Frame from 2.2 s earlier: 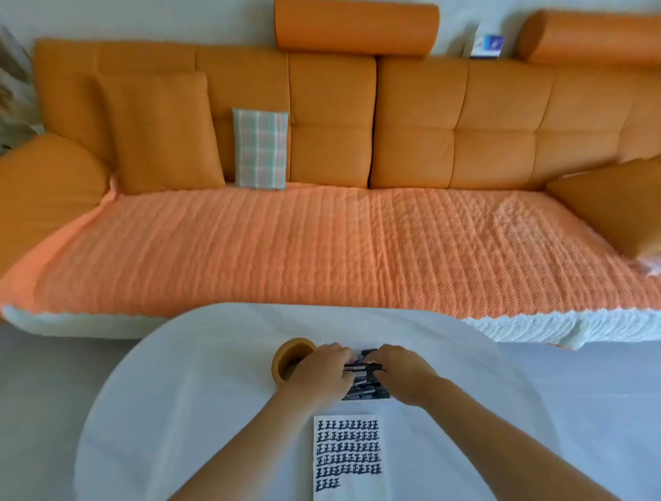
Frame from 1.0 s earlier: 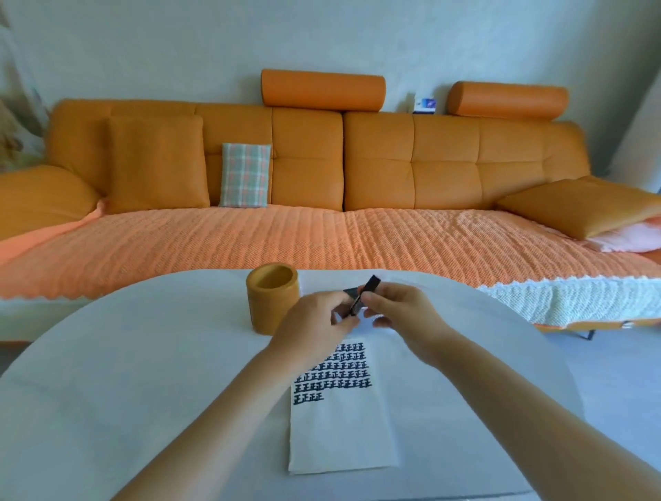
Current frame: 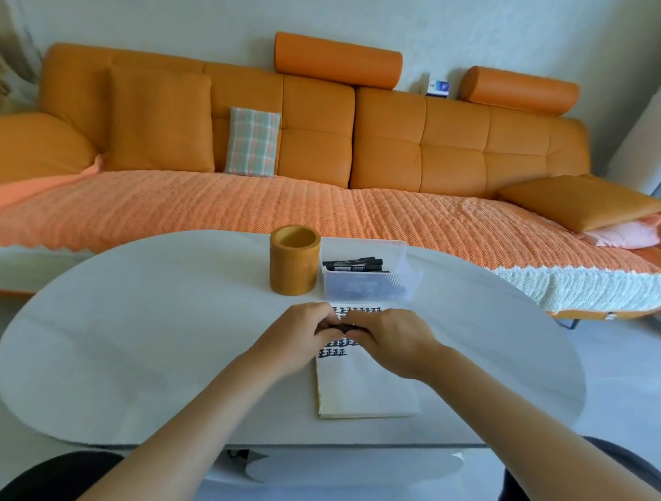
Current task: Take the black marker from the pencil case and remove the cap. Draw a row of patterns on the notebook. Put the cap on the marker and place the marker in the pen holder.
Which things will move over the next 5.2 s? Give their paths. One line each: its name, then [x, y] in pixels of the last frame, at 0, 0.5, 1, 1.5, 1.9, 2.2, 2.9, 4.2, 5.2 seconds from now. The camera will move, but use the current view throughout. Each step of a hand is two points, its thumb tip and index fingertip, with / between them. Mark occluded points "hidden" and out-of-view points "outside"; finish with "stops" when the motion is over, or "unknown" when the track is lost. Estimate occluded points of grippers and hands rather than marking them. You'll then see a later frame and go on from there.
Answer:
black marker: [349, 327] [362, 317] [393, 326] [391, 341] [389, 344] [389, 345] [392, 346] [379, 310] [350, 329]
black marker cap: hidden [316, 315] [303, 325] hidden hidden hidden hidden [299, 321] hidden
left hand: [343, 328]/[340, 326] [320, 315]/[314, 314] [322, 326]/[315, 307] [338, 366]/[321, 302] [339, 367]/[321, 304] [339, 368]/[320, 304] [339, 368]/[322, 305] [307, 321]/[306, 316] [345, 322]/[345, 330]
right hand: [347, 325]/[332, 314] [383, 322]/[371, 327] [365, 323]/[360, 323] [359, 343]/[367, 345] [357, 346]/[368, 347] [360, 348]/[372, 347] [360, 349]/[373, 349] [379, 299]/[357, 293] [343, 334]/[358, 338]

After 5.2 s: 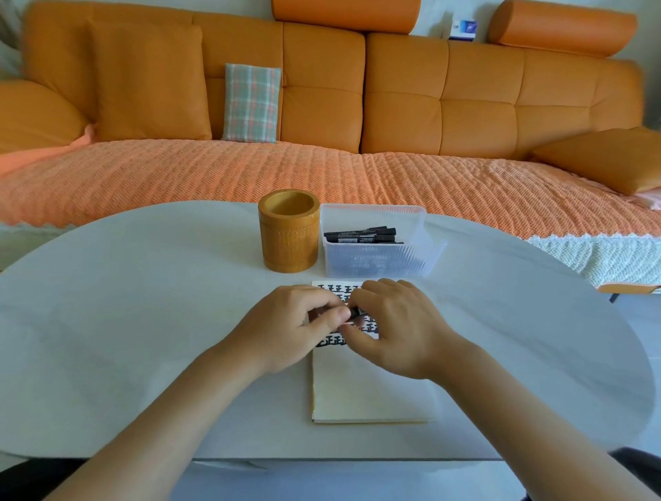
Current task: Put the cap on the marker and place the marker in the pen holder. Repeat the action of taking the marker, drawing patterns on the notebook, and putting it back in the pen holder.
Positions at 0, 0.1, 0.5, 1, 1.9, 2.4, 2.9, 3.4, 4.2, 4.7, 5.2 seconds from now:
black marker: [355, 312] [355, 316] [364, 319] [336, 194] [281, 203] stops
black marker: hidden hidden hidden hidden hidden hidden [349, 241] [379, 218] [380, 281] [382, 295] [372, 295]
left hand: [345, 308]/[346, 316] [335, 298]/[338, 304] [311, 302]/[310, 286] [292, 235]/[251, 197] [291, 238]/[261, 197] [290, 239]/[254, 202] [323, 255]/[332, 229] [343, 261]/[348, 229] [363, 286]/[364, 279] [364, 292]/[366, 289] [365, 292]/[370, 296]
right hand: [343, 323]/[364, 326] [333, 325]/[379, 329] [341, 313]/[387, 325] [318, 179]/[310, 166] [294, 196]/[281, 179] [357, 236]/[343, 232] [343, 237]/[342, 236] [379, 201]/[377, 210] [392, 291]/[382, 278] [383, 297]/[382, 298] [371, 295]/[377, 301]

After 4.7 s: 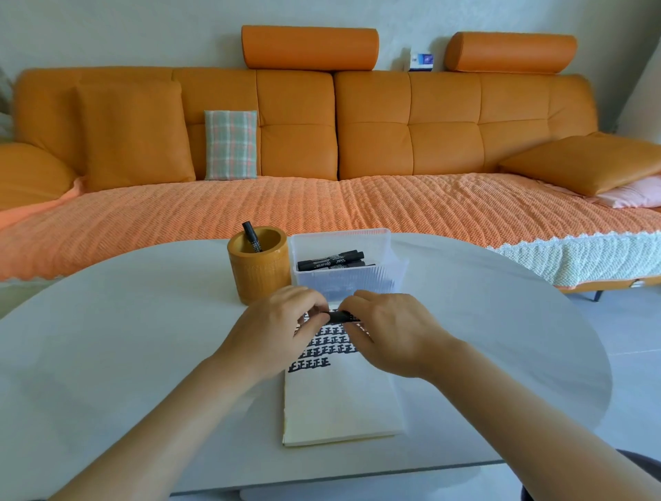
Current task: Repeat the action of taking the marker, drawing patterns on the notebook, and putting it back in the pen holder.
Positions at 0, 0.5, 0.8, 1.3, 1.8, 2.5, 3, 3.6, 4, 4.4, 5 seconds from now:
black marker: [343, 316] [335, 317] [336, 319] [336, 313] [378, 324] [376, 343] [370, 349] [373, 348] [372, 348] [376, 346] [342, 313]
black marker cap: hidden hidden hidden [265, 329] [276, 338] [278, 338] [278, 339] [277, 338] [275, 337] [272, 335] [269, 332]
left hand: [326, 315]/[327, 313] [327, 315]/[333, 318] [325, 318]/[327, 318] [268, 327]/[262, 327] [304, 373]/[291, 312] [308, 380]/[291, 312] [307, 382]/[290, 313] [305, 383]/[291, 315] [305, 382]/[291, 315] [306, 379]/[291, 315] [271, 332]/[272, 324]
right hand: [343, 319]/[346, 320] [333, 317]/[341, 323] [326, 322]/[329, 317] [354, 318]/[327, 331] [355, 326]/[341, 332] [341, 348]/[356, 353] [339, 355]/[354, 358] [340, 355]/[357, 359] [337, 359]/[351, 362] [343, 354]/[358, 355] [346, 299]/[317, 290]

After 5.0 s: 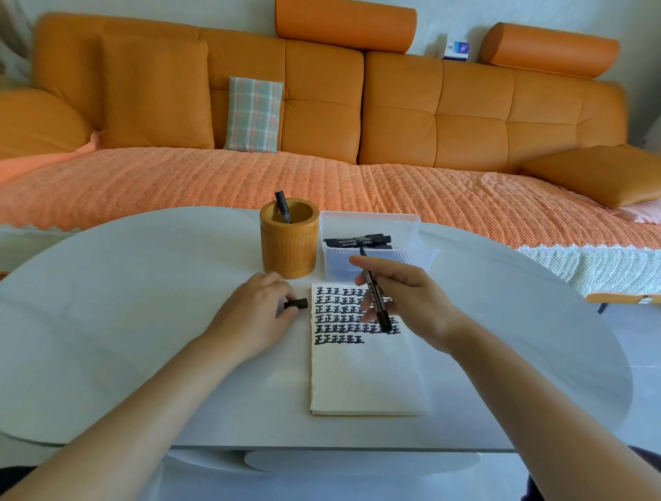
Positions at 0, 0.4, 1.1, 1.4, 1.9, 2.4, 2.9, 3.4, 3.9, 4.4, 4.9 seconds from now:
black marker: [376, 291] [354, 292] [350, 309] [356, 317] [331, 250] [280, 190] [286, 217] stops
black marker: hidden hidden hidden hidden hidden hidden hidden [340, 234] [363, 257] [373, 294] [366, 300]
black marker cap: [296, 304] [306, 284] hidden hidden hidden hidden hidden hidden hidden hidden hidden
left hand: [299, 303]/[300, 296] [308, 290]/[312, 281] [337, 304]/[339, 315] [304, 305]/[307, 289] [307, 308]/[310, 285] [306, 308]/[309, 281] [310, 304]/[311, 281] [309, 303]/[312, 281] [333, 283]/[338, 260] [348, 303]/[350, 297] [362, 306]/[365, 295]
right hand: [380, 278]/[352, 266] [353, 296]/[346, 281] [345, 315]/[361, 322] [330, 315]/[373, 327] [334, 257]/[328, 256] [279, 184]/[275, 173] [342, 213]/[328, 223] [353, 235]/[347, 230] [359, 264]/[361, 255] [370, 302]/[375, 294] [378, 306]/[370, 307]

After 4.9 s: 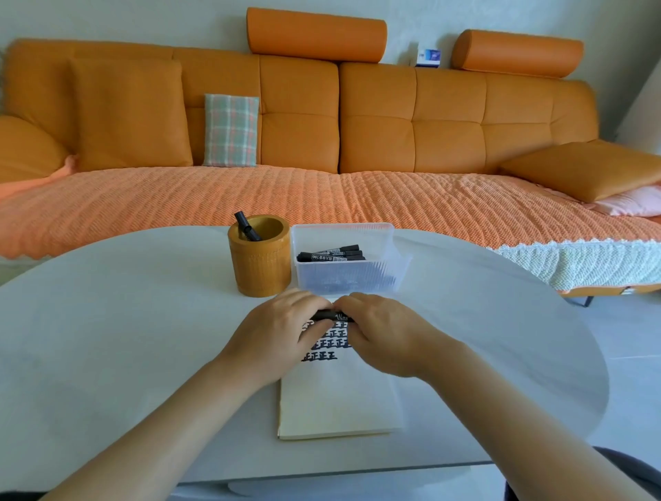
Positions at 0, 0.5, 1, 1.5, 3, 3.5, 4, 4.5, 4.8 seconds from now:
black marker: [335, 315] [330, 318] [332, 319] [348, 304] [380, 348] [383, 348] [381, 352] [389, 341] [379, 309]
left hand: [331, 322]/[334, 310] [334, 323]/[333, 316] [330, 325]/[331, 316] [272, 312]/[267, 313] [307, 366]/[289, 302] [307, 368]/[289, 303] [308, 368]/[290, 304] [307, 368]/[289, 302] [289, 328]/[283, 289]
right hand: [347, 321]/[340, 322] [335, 317]/[345, 328] [332, 320]/[334, 319] [355, 310]/[336, 320] [349, 351]/[364, 355] [350, 353]/[366, 355] [347, 355]/[361, 358] [353, 347]/[366, 347] [359, 308]/[342, 295]

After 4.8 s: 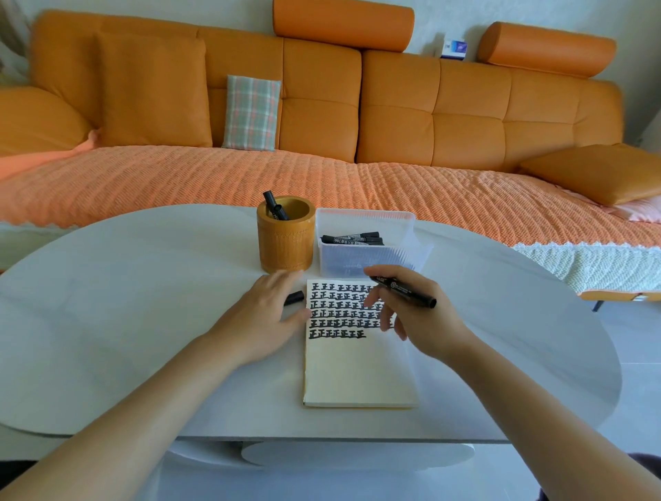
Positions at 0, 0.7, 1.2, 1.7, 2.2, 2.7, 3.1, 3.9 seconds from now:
black marker: [404, 291] [358, 285] [346, 297] [357, 309] [352, 310] [336, 194] [287, 190] [280, 207]
black marker cap: [294, 299] [305, 283] hidden hidden hidden hidden hidden hidden
left hand: [315, 304]/[310, 268] [305, 289]/[308, 279] [321, 300]/[328, 295] [309, 298]/[312, 284] [306, 303]/[305, 283] [302, 302]/[304, 281] [278, 240]/[248, 207] [293, 243]/[261, 206]
right hand: [384, 290]/[369, 276] [366, 287]/[352, 277] [358, 297]/[340, 289] [332, 311]/[378, 321] [333, 307]/[365, 313] [323, 176]/[318, 165] [286, 182]/[282, 163] [347, 238]/[337, 238]

